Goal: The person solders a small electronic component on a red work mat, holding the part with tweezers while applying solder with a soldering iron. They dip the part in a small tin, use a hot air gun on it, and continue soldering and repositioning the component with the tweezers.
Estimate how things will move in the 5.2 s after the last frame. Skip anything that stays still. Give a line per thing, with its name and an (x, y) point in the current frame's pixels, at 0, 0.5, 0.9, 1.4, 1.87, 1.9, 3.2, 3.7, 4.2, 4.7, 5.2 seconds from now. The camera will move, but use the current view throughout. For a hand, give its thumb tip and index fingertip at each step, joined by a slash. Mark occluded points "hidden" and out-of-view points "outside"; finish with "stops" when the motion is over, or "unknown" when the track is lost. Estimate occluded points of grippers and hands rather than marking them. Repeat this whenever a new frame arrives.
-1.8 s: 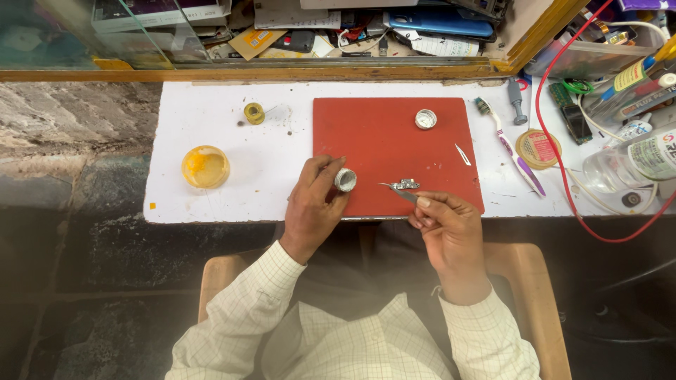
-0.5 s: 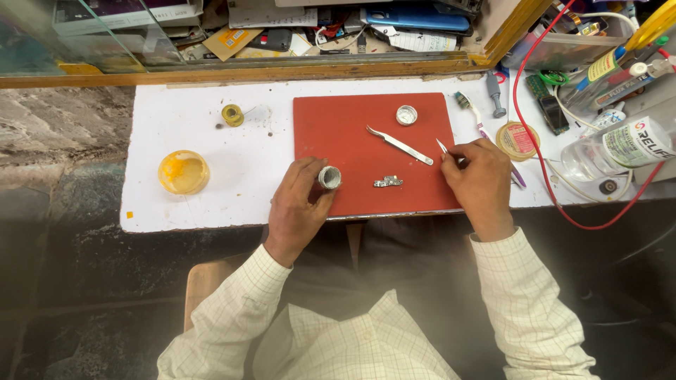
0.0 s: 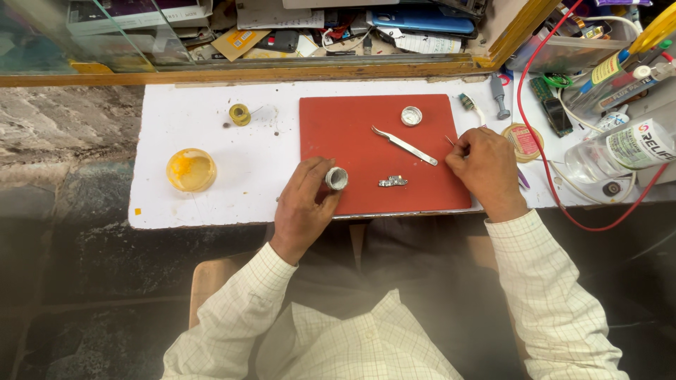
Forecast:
scalpel blade: (452, 144) hidden hidden hidden hidden hidden hidden (356, 188) (360, 191) (365, 189) (369, 188)
right hand: (457, 149)/(463, 148) (430, 173)/(429, 169) (379, 196)/(377, 181) (361, 189)/(357, 181) (353, 189)/(343, 175) (354, 189)/(343, 175) (362, 193)/(356, 182) (366, 190)/(358, 189) (372, 195)/(369, 186) (354, 196)/(350, 190) (387, 189)/(379, 188)

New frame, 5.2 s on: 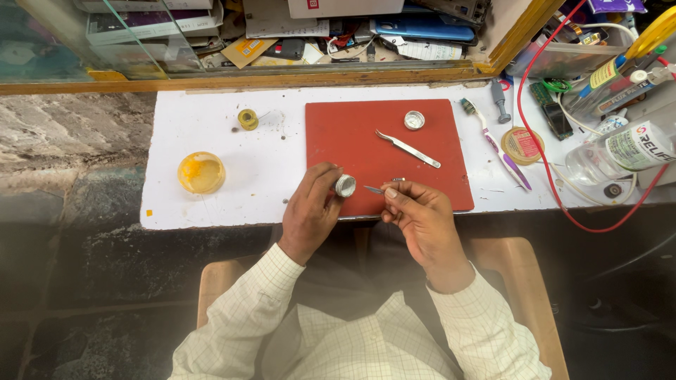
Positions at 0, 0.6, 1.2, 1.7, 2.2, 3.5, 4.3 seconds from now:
small solder paste jar: (344, 186) (274, 152) stops
scalpel blade: (375, 190) (394, 189) (412, 188) stops
small circuit board: (397, 180) (397, 180) (404, 163) stops
left hand: (343, 192)/(339, 169) (293, 162)/(270, 143) (389, 201)/(392, 184) (385, 201)/(393, 183) (386, 200)/(394, 183) (393, 189)/(398, 169) (391, 188)/(395, 164)
right hand: (393, 191)/(385, 191) (431, 199)/(434, 192) (421, 198)/(423, 191) stops

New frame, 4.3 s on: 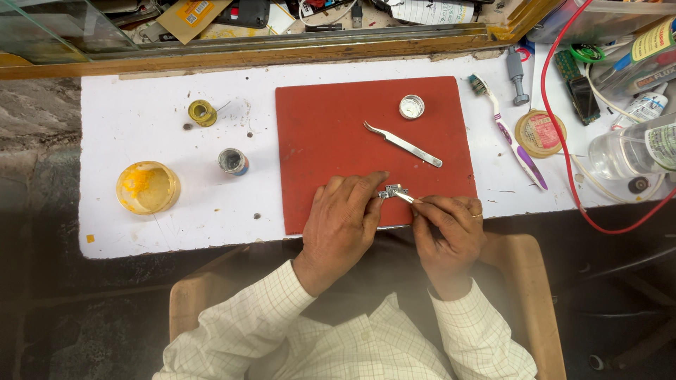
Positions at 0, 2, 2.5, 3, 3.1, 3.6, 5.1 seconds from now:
scalpel blade: (405, 196) (449, 161) stops
soldering iron: hidden hidden (493, 236) (479, 240) (479, 240) (476, 239) (474, 238)

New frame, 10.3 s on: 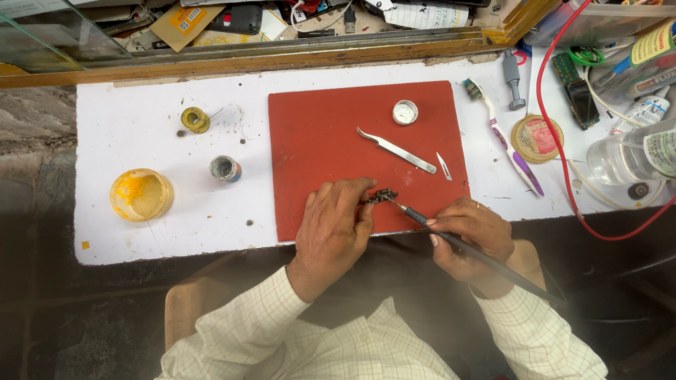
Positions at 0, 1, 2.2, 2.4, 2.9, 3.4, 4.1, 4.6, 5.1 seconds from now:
small circuit board: (381, 196) (382, 196) (382, 196) (382, 196) (381, 197) (380, 197) (379, 196) (374, 198) (351, 188)
soldering iron: (467, 248) (467, 248) (470, 249) (468, 249) (466, 249) (466, 249) outside outside outside
left hand: (368, 205)/(369, 182) (367, 205)/(370, 182) (368, 205)/(371, 183) (368, 205)/(371, 183) (367, 205)/(371, 183) (367, 205)/(370, 183) (355, 205)/(350, 176) (342, 203)/(332, 173) (321, 191)/(307, 164)
right hand: (430, 231)/(435, 221) (431, 231)/(436, 223) (432, 231)/(438, 223) (432, 231)/(438, 223) (430, 231)/(435, 223) (429, 231)/(434, 222) outside outside outside

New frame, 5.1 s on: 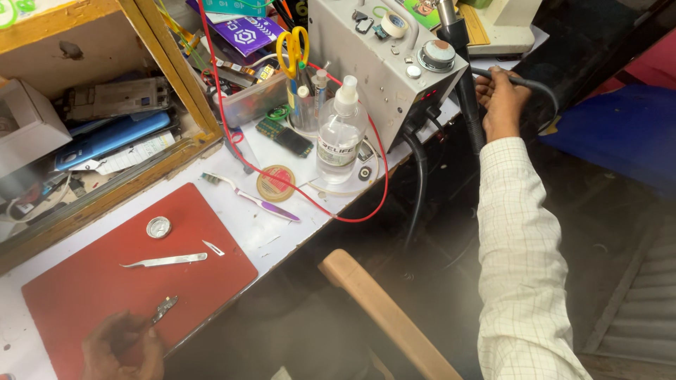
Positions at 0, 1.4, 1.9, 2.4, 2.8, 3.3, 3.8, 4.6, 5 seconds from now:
curved metal tweezers: (166, 261) (166, 261) (178, 256) stops
soldering iron: (505, 77) hidden hidden (458, 189) (439, 228) (416, 246) outside outside outside
left hand: (149, 327)/(115, 315) (156, 320)/(138, 306) (189, 263)/(188, 265) (190, 266)/(189, 268) (192, 276)/(192, 280) (172, 264)/(180, 258) outside/(219, 374) outside outside

